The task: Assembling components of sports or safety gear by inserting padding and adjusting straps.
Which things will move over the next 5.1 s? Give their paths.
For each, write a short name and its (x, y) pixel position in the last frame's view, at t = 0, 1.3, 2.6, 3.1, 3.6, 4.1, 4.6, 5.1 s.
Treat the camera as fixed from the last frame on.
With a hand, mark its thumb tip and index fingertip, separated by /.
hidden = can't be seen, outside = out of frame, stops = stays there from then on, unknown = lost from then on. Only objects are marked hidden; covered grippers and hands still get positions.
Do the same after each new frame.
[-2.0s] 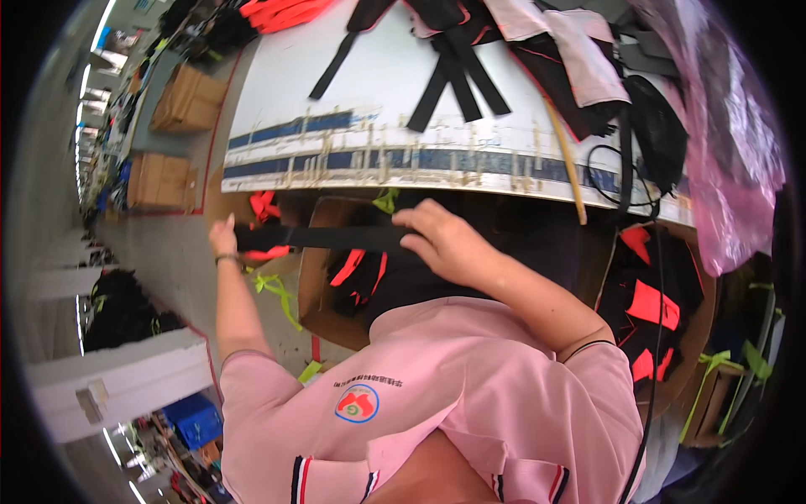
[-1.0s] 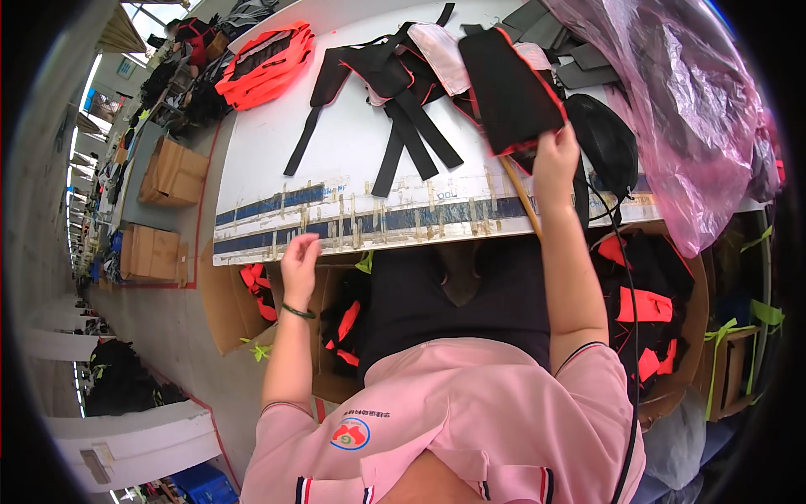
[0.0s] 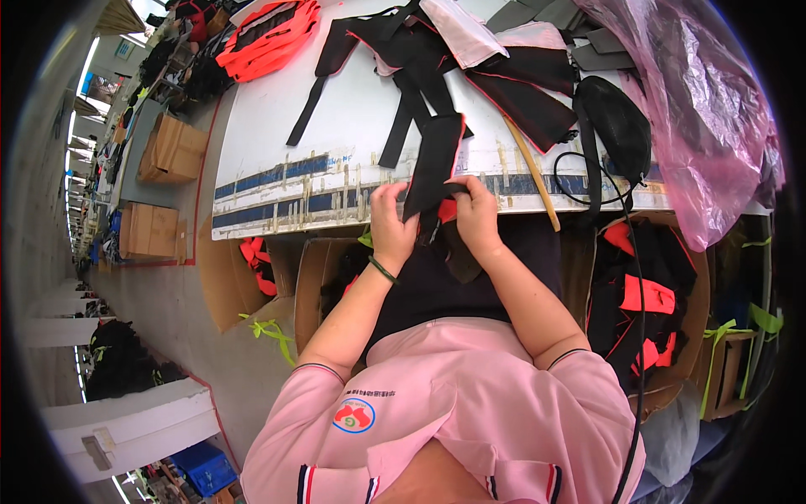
black and orange padded strap: (435, 170) (433, 182) (412, 179) (420, 196) (419, 198) (333, 182) (256, 261) hidden
left hand: (414, 208)/(410, 186) (401, 199)/(428, 191) (371, 178)/(391, 170) (411, 191)/(414, 190) (423, 183)/(419, 190) (322, 137)/(314, 148) (222, 234)/(221, 245) (285, 257)/(281, 255)
right hand: (454, 192)/(450, 186) (469, 169)/(461, 171) (468, 158)/(451, 169) (422, 233)/(437, 200) (426, 236)/(443, 199) (400, 264)/(401, 264) (379, 318)/(374, 310) (533, 130)/(532, 117)

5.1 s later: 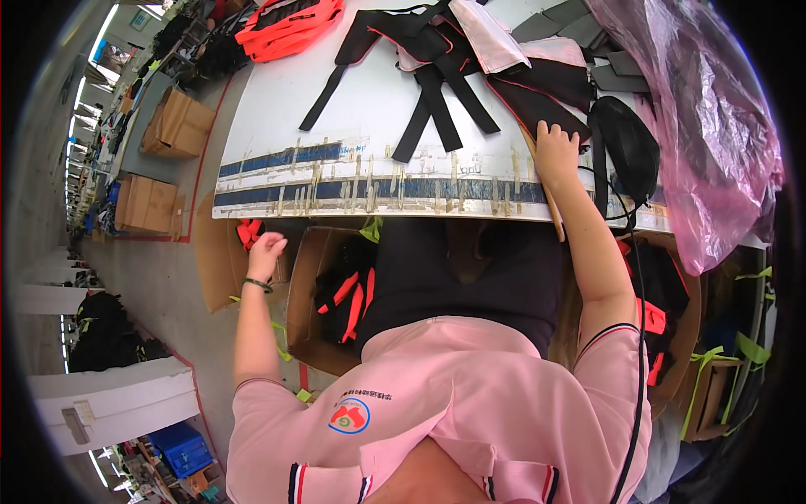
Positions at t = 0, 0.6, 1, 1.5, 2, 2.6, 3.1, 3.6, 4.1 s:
black and orange padded strap: (539, 111) (453, 157) (451, 164) (452, 170) (451, 168) (447, 169) (427, 187) (441, 184) (425, 194)
left hand: (282, 245)/(279, 242) (443, 200)/(443, 185) (458, 239)/(456, 197) (434, 211)/(442, 190) (432, 210)/(430, 184) (418, 203)/(434, 190) (408, 194)/(433, 188) (418, 189)/(442, 188) (402, 205)/(436, 187)
right hand: (543, 141)/(544, 128) (447, 222)/(449, 203) (464, 231)/(464, 210) (474, 209)/(467, 188) (478, 201)/(471, 183) (467, 195)/(467, 192) (459, 191)/(455, 187) (466, 191)/(462, 191) (479, 188)/(480, 189)

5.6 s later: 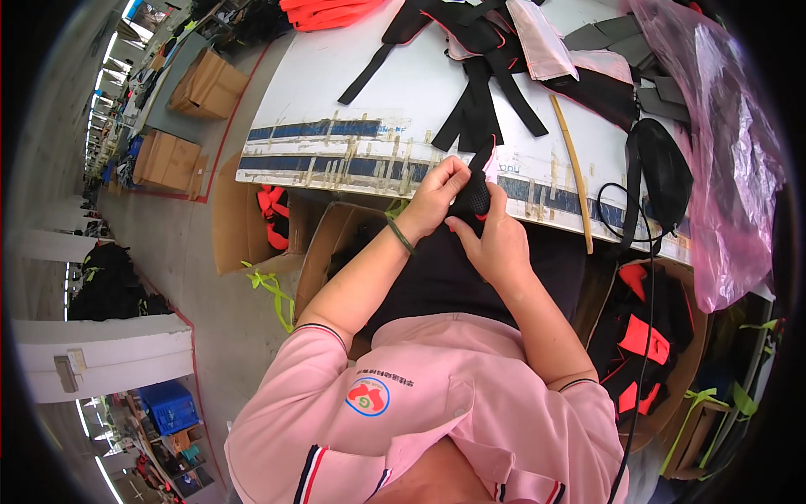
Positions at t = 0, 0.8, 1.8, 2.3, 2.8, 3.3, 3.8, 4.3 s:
black and orange padded strap: (474, 186) (391, 128) hidden hidden hidden hidden hidden hidden
black and orange padded strap: (542, 43) (542, 43) (542, 43) (549, 37) (518, 162) stops
left hand: (467, 171)/(469, 182) (381, 89)/(370, 101) (315, 300)/(311, 306) (337, 212)/(338, 210) (503, 226)/(512, 197) (507, 232)/(514, 201) (498, 209)/(511, 201) (481, 202)/(478, 178)
right hand: (452, 225)/(491, 188) (426, 213)/(444, 218) (548, 107)/(549, 95) (531, 84)/(542, 62) (508, 251)/(513, 227) (521, 227)/(530, 190) (512, 220)/(525, 189) (522, 203)/(517, 180)

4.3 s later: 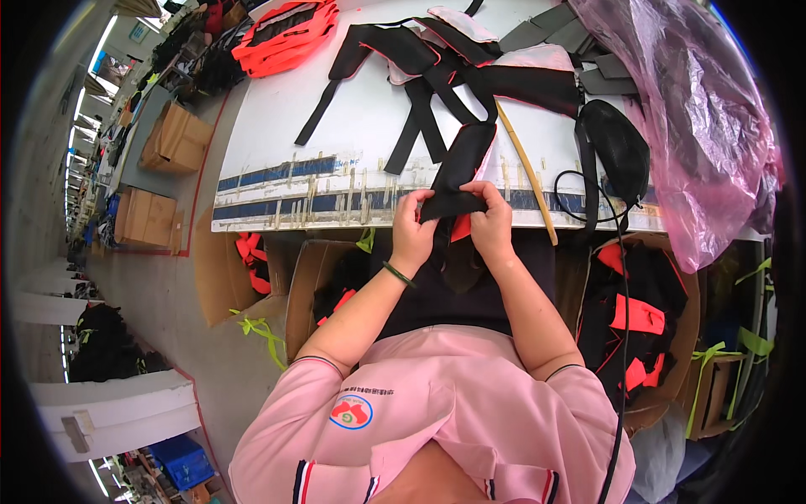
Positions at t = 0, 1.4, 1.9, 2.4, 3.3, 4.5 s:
black and orange padded strap: (461, 179) (462, 184) (454, 187) (442, 193) (424, 195) (431, 190)
left hand: (438, 217)/(431, 195) (422, 211)/(441, 211) (426, 212)/(444, 208) (396, 199)/(420, 194) (403, 201)/(411, 173) (417, 212)/(411, 182)
right hand: (477, 211)/(468, 190) (485, 192)/(476, 200) (475, 207)/(470, 214) (484, 189)/(468, 200) (459, 205)/(450, 197) (474, 198)/(467, 188)

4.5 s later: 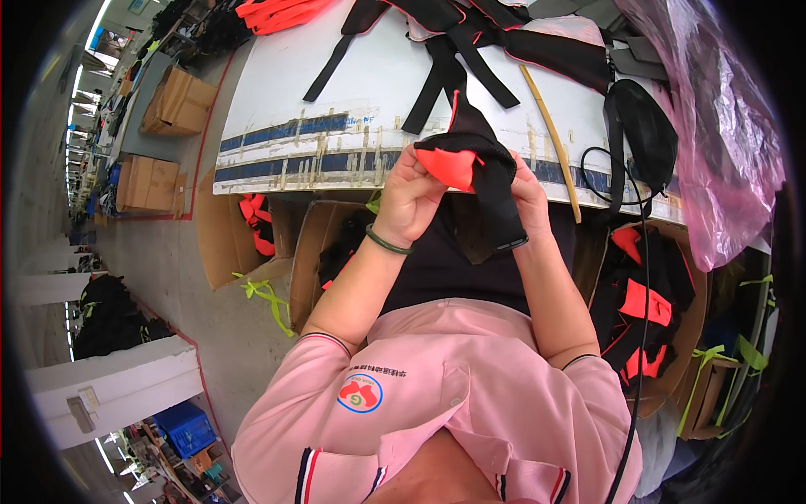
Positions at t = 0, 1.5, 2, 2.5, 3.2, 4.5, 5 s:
black and orange padded strap: (463, 154) (448, 166) (456, 154) (459, 160) (416, 127) (262, 267) hidden
left hand: (441, 176)/(436, 143) (414, 151)/(426, 165) (431, 157)/(441, 155) (444, 160)/(433, 161) (412, 103)/(404, 109) (227, 246)/(224, 256) (309, 274)/(305, 279)
right hand: (504, 165)/(496, 155) (481, 165)/(473, 168) (442, 207)/(455, 167) (451, 217)/(451, 183) (426, 179)/(447, 169) (419, 217)/(412, 198) (568, 85)/(562, 63)

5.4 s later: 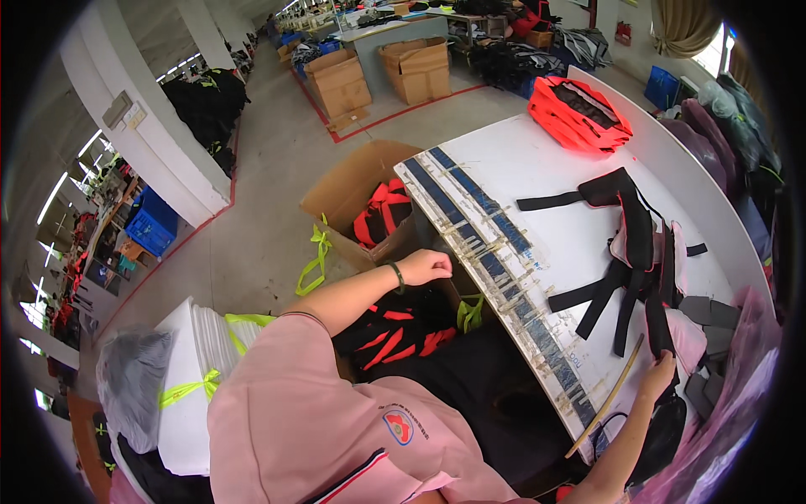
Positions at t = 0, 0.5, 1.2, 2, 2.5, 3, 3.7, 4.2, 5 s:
black and orange padded strap: (659, 334) (589, 352) (593, 349) (583, 352) (581, 366) (578, 352) (616, 370) (594, 366) (591, 383)
left hand: (449, 277)/(447, 274) (571, 373)/(587, 354) (558, 378)/(573, 366) (553, 367)/(564, 362) (542, 351)/(552, 353) (551, 333)/(565, 346) (561, 346)/(574, 352) (547, 317)/(567, 341) (554, 327)/(568, 344)
right hand: (661, 361)/(665, 353) (615, 365)/(630, 358) (544, 393)/(575, 372) (562, 382)/(571, 373) (560, 376)/(566, 374) (571, 366)/(574, 369) (602, 382)/(592, 378) (572, 378)/(565, 380) (594, 380)/(585, 367)

